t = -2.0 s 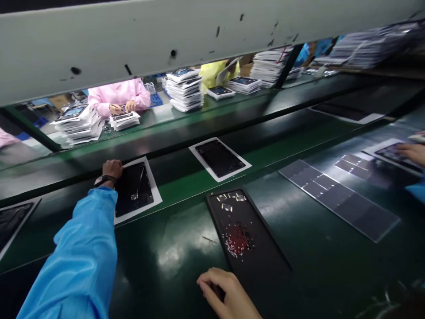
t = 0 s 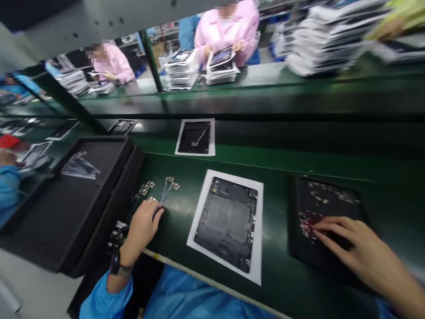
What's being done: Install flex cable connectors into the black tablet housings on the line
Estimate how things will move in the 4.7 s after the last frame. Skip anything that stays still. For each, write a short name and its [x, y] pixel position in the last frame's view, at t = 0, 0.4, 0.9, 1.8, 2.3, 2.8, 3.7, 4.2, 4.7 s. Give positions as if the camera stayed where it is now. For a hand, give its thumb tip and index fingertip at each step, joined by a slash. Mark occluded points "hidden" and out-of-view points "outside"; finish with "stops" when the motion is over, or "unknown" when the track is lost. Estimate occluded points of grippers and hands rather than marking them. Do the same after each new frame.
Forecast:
flex cable with connector board: hidden [151, 200] [171, 202] [222, 208] [226, 211] [226, 214] [215, 198] [214, 188] [218, 192]
left hand: [161, 210]/[162, 210] [153, 203]/[151, 202] unknown
right hand: [315, 231]/[310, 229] [326, 223]/[320, 219] [336, 214]/[328, 211] [242, 216]/[241, 221] [229, 217]/[231, 223] [228, 219]/[229, 225] [247, 216]/[247, 220] [249, 238]/[249, 237] [242, 245]/[241, 245]

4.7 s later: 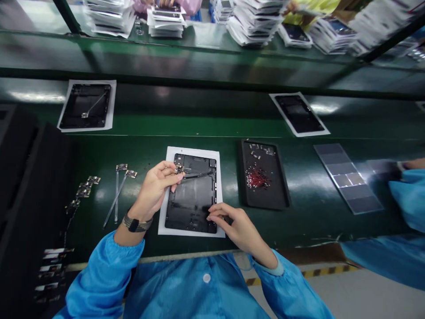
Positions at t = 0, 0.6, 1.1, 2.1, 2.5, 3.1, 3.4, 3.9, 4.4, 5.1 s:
black tablet housing on white sheet: [193, 193] [193, 193] [193, 193] [193, 193] [193, 193] [193, 193] [188, 197] [163, 112] [144, 112] [144, 112]
black tablet housing on white sheet: [299, 113] [299, 113] [299, 113] [299, 113] [299, 113] [299, 113] [299, 113] [299, 113] [312, 80] [290, 93]
flex cable with connector board: [183, 172] [208, 189] [219, 202] [227, 199] [229, 199] [144, 103] stops
left hand: [186, 175]/[175, 169] [201, 196]/[196, 191] [208, 208]/[205, 203] [207, 210]/[206, 207] [210, 211]/[206, 207] [189, 190]/[186, 195] [188, 155]/[185, 155] [170, 79]/[168, 75] [259, 120]/[252, 120] [249, 122]/[255, 119]
right hand: [210, 214]/[209, 215] [213, 213]/[210, 216] [208, 210]/[206, 217] [208, 213]/[209, 221] [209, 212]/[208, 220] [217, 201]/[210, 200] [221, 200]/[214, 202] [223, 194]/[212, 200] [214, 196]/[207, 201] [223, 194]/[215, 200]

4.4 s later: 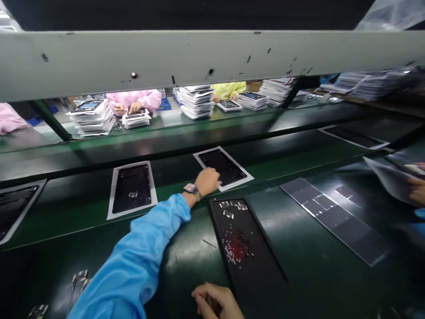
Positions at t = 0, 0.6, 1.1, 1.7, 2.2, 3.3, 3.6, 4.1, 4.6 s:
black tablet housing on white sheet: [222, 167] [215, 166] [163, 272] [162, 311] stops
flex cable with connector board: hidden hidden hidden hidden [29, 313] [160, 305] [162, 304] stops
left hand: [219, 180]/[214, 180] [209, 185]/[214, 182] outside outside [34, 314]/[34, 308] [164, 302]/[161, 288] [165, 303]/[163, 288] [168, 304]/[162, 294] [168, 307]/[163, 297]
right hand: [193, 293]/[188, 300] [196, 293]/[192, 302] [258, 265]/[247, 254] [242, 258]/[237, 254] [238, 244]/[236, 236] [166, 313]/[171, 313] [165, 311]/[171, 312] [168, 310]/[174, 316] [170, 313]/outside

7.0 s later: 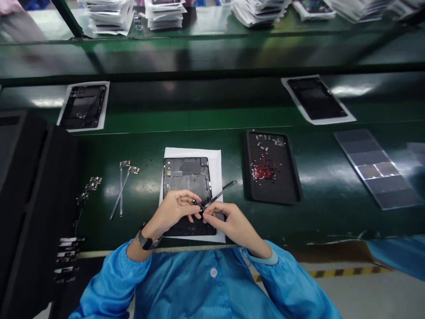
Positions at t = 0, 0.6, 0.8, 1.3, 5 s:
left hand: [205, 208]/[201, 204] [207, 210]/[195, 210] [207, 211]/[194, 210] [210, 213]/[196, 212] [105, 169]/[100, 170]
right hand: [204, 214]/[203, 220] [204, 213]/[204, 219] [204, 212]/[203, 218] [202, 213]/[204, 221] [271, 158]/[269, 157]

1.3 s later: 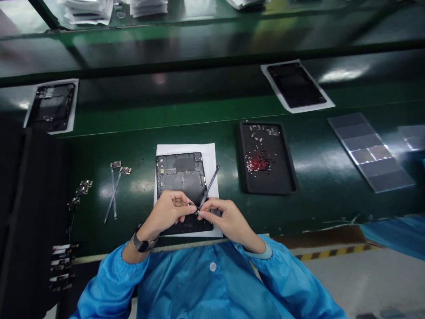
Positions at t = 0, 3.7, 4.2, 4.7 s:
flex cable with connector board: hidden [91, 174] [39, 148] [116, 160]
left hand: [204, 210]/[191, 210] [94, 172]/[89, 174] [51, 153]/[36, 151] unknown
right hand: [197, 210]/[199, 217] [265, 149]/[262, 148] [263, 148]/[261, 149] [277, 141]/[274, 143]

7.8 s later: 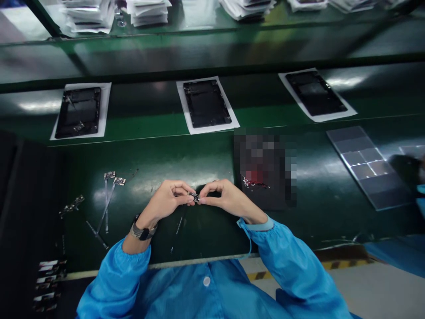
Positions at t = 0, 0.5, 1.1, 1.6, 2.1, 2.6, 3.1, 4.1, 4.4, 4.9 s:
black tablet housing on white sheet: [207, 105] [199, 106] [189, 107] [185, 194] stops
flex cable with connector board: [193, 199] [133, 221] [100, 230] [86, 226] [135, 205] [169, 208] [187, 218] [193, 215] [195, 216] [197, 218]
left hand: [194, 199]/[194, 196] [131, 221]/[128, 216] [95, 233]/[92, 226] [85, 231]/[79, 219] [130, 208]/[123, 198] [169, 213]/[162, 202] [190, 220]/[186, 212] [195, 226]/[192, 221] [198, 225]/[193, 223] [198, 226]/[195, 224]
right hand: [197, 202]/[198, 202] [225, 115]/[226, 115] [203, 109]/[207, 111] [209, 212]/[209, 212] [206, 210]/[208, 213] [204, 215]/[200, 217] [198, 218]/[195, 222] [199, 224]/[198, 228] [200, 226]/[199, 230] [201, 227]/[199, 232]

